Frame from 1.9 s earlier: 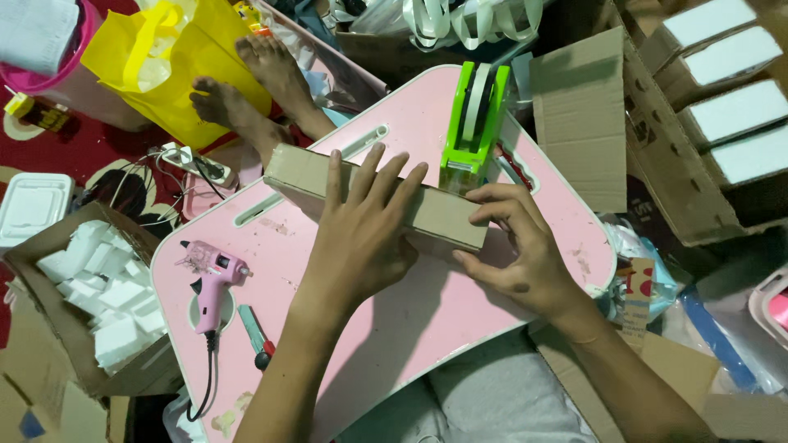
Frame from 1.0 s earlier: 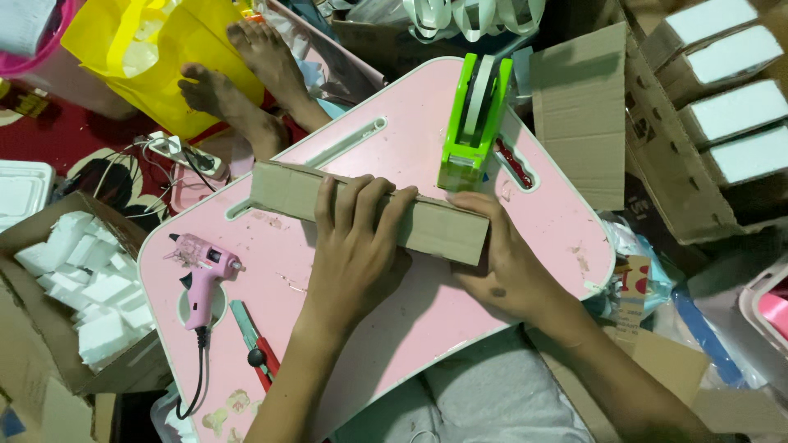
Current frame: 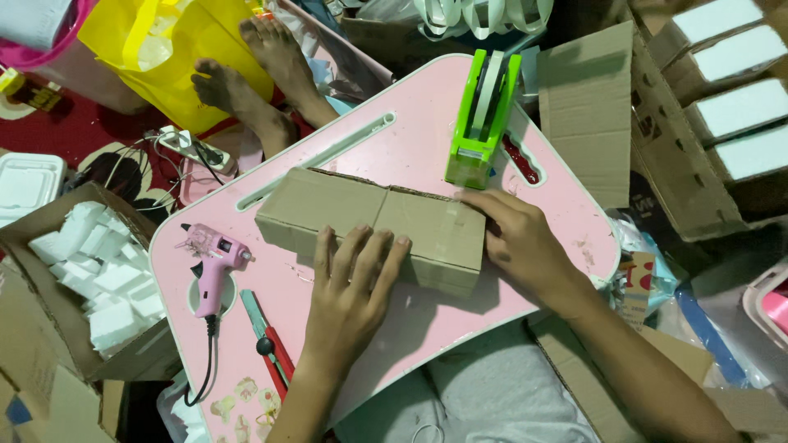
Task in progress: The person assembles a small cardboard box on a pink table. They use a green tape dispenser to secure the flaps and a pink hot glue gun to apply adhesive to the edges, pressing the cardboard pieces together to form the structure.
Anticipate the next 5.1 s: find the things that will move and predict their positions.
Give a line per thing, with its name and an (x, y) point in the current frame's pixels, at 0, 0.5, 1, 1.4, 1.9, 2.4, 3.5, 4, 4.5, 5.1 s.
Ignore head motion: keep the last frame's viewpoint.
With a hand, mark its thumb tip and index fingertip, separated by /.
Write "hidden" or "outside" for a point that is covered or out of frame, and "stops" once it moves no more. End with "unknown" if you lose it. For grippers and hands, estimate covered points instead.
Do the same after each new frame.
small cardboard box: (372, 229) (381, 206) (381, 197) (381, 198) (381, 194) (383, 194) (384, 201) (381, 207) (379, 202) (376, 203)
left hand: (384, 264)/(410, 239) (417, 225)/(411, 182) (412, 210)/(429, 162) (415, 210)/(429, 162) (413, 212)/(419, 162) (416, 211)/(424, 162) (387, 255)/(422, 166) (382, 244)/(414, 185) (387, 235)/(416, 202) (409, 265)/(400, 216)
right hand: (477, 225)/(456, 195) (490, 206)/(466, 184) (485, 206)/(461, 179) (485, 208)/(459, 181) (492, 197)/(469, 186) (493, 201)/(472, 189) (497, 186)/(475, 180) (494, 202)/(476, 195) (489, 220)/(474, 210) (496, 222)/(471, 218)

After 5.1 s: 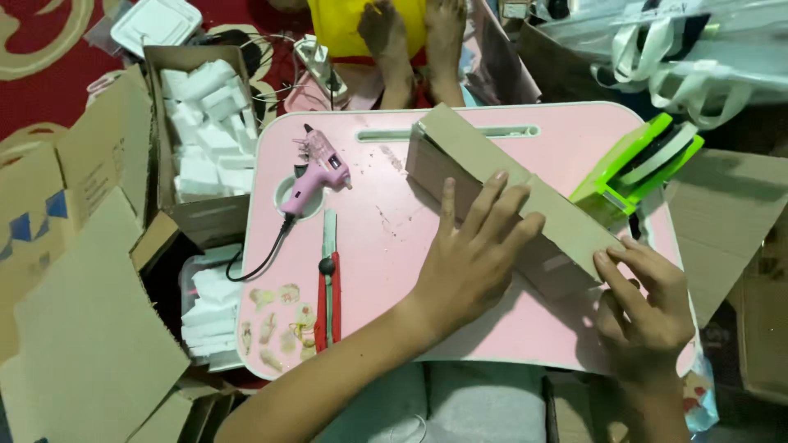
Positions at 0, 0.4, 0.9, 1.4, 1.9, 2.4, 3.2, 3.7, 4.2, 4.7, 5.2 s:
small cardboard box: (511, 201) (501, 219) (506, 220) (490, 227) (508, 216) (508, 216) (505, 218) (502, 213) (504, 209) stops
red utility knife: (329, 281) (329, 281) (323, 296) (510, 257) (653, 283) (650, 279) (664, 299) (634, 292) (609, 277) (600, 274) (680, 279)
left hand: (500, 270)/(535, 223) (498, 268)/(517, 240) (519, 295)/(549, 245) (529, 285)/(550, 242) (562, 312)/(583, 272) (565, 312)/(584, 271) (599, 318)/(576, 273) (585, 302)/(567, 268) (581, 298)/(563, 267) (582, 299)/(571, 256) (579, 303)/(567, 260)
right hand: (619, 275)/(602, 259) (603, 289)/(585, 270) (298, 300)/(316, 276) (521, 300)/(506, 228) (666, 327)/(645, 262) (676, 319)/(638, 258) (670, 333)/(661, 268) (633, 321)/(634, 273) (600, 292)/(611, 256) (604, 293)/(603, 252) (706, 314)/(657, 242)

